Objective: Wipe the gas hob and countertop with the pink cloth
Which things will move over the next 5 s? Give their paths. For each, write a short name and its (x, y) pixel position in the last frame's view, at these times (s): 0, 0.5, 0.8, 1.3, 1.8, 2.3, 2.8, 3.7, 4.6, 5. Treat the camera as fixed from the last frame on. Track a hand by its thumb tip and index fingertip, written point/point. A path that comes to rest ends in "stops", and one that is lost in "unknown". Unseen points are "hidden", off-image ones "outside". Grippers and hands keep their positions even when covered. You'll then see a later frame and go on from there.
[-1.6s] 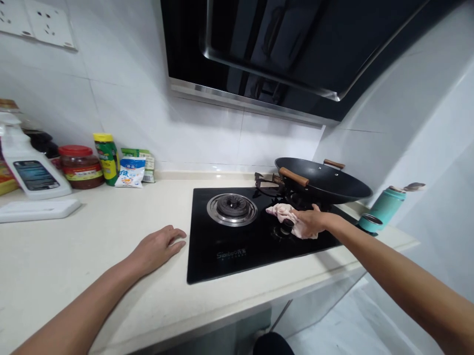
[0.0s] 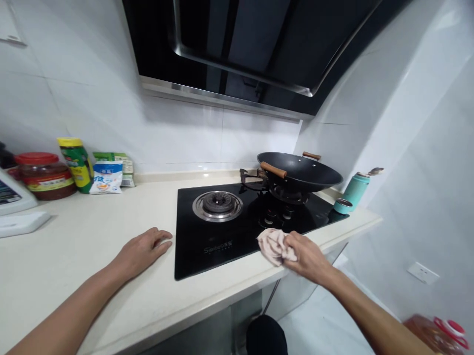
pink cloth: (275, 246) (319, 209) (311, 205) (303, 232) (307, 224) (310, 217) (331, 223) (235, 268) (220, 255) (162, 301)
left hand: (170, 241)/(171, 239) (172, 240)/(171, 240) (171, 240)/(170, 239) (172, 240)/(170, 238) (172, 239)/(170, 238) (171, 240)/(170, 237) (172, 240)/(171, 237) (170, 242)/(171, 238) (169, 262)/(174, 255) (124, 292)/(138, 280)
right hand: (287, 257)/(286, 251) (321, 210)/(319, 203) (309, 206)/(311, 202) (313, 238)/(303, 228) unknown

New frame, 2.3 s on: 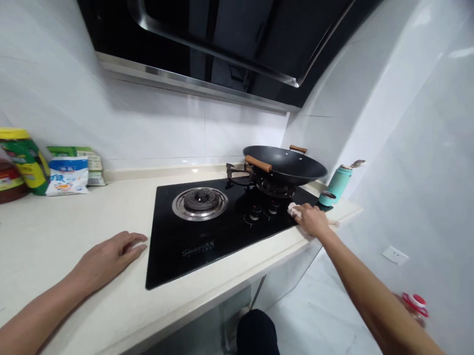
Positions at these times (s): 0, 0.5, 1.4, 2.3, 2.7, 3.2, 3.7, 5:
pink cloth: (296, 212) (316, 217) (215, 272) (199, 259) (125, 319) (247, 254) (243, 260) outside
left hand: (145, 245)/(145, 242) (145, 245)/(146, 241) (142, 247)/(146, 243) (138, 271)/(147, 261) (72, 316)/(96, 297) (73, 319)/(90, 305) (75, 320)/(92, 306) (35, 320)/(60, 304)
right hand: (297, 217)/(295, 210) (319, 218)/(316, 212) (220, 283)/(216, 272) (198, 265)/(202, 254) (139, 292)/(134, 288) (251, 237)/(249, 237) (242, 250)/(242, 228) outside

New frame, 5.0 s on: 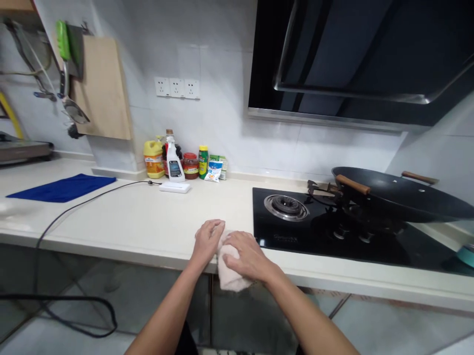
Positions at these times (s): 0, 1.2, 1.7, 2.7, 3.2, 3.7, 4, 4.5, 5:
pink cloth: (231, 268) (214, 255) (231, 246) (128, 239) (134, 248) (140, 251) (136, 250) (149, 252) (213, 258)
left hand: (222, 224)/(225, 224) (217, 244)/(216, 224) (240, 259)/(236, 231) (139, 242)/(131, 238) (133, 263)/(141, 247) (135, 271)/(139, 244) (128, 271)/(137, 242) (150, 272)/(149, 255) (217, 282)/(214, 265)
right hand: (227, 255)/(223, 245) (213, 233)/(214, 226) (262, 227)/(258, 221) (284, 247)/(283, 240) stops

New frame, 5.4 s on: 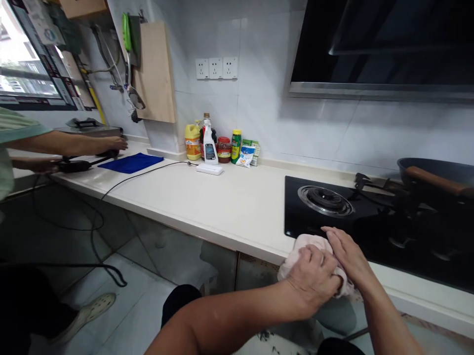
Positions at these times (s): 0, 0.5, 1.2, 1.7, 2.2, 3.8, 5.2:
pink cloth: (311, 258) (257, 242) (232, 230) (329, 258) (353, 270) hidden outside
left hand: (332, 278)/(329, 269) (257, 259)/(259, 244) (230, 246)/(229, 235) (351, 276)/(344, 269) (332, 296)/(359, 270) (268, 224)/(269, 220) (268, 223)/(267, 219)
right hand: (328, 234)/(319, 231) (327, 235)/(317, 234) (397, 269)/(377, 262) (384, 320)/(383, 301) (323, 294)/(351, 269) unknown

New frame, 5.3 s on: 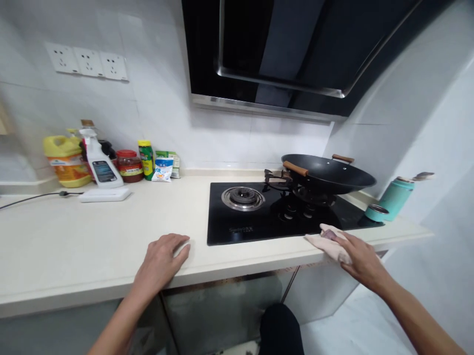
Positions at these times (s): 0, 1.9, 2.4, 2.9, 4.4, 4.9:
pink cloth: (330, 244) hidden (207, 198) hidden (233, 183) (216, 201)

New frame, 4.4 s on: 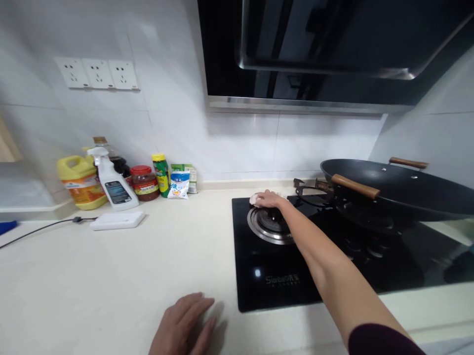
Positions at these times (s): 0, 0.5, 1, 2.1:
pink cloth: (261, 199) (243, 227) (281, 256) (301, 243)
right hand: (257, 205)/(256, 201) (233, 208)/(245, 221) (259, 226)/(275, 245) (290, 212)/(298, 229)

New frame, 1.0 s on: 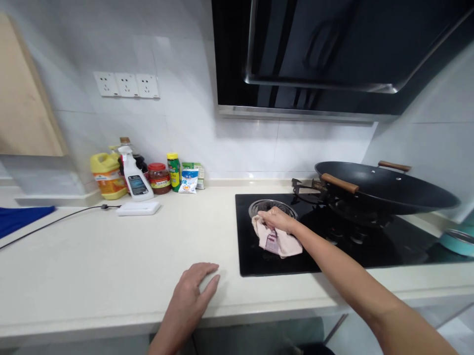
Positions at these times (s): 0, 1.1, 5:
pink cloth: (276, 238) (294, 230) hidden
left hand: (216, 277)/(219, 270) (217, 277)/(219, 270) (159, 271)/(164, 265)
right hand: (258, 213)/(272, 229) (286, 204)/(292, 219) unknown

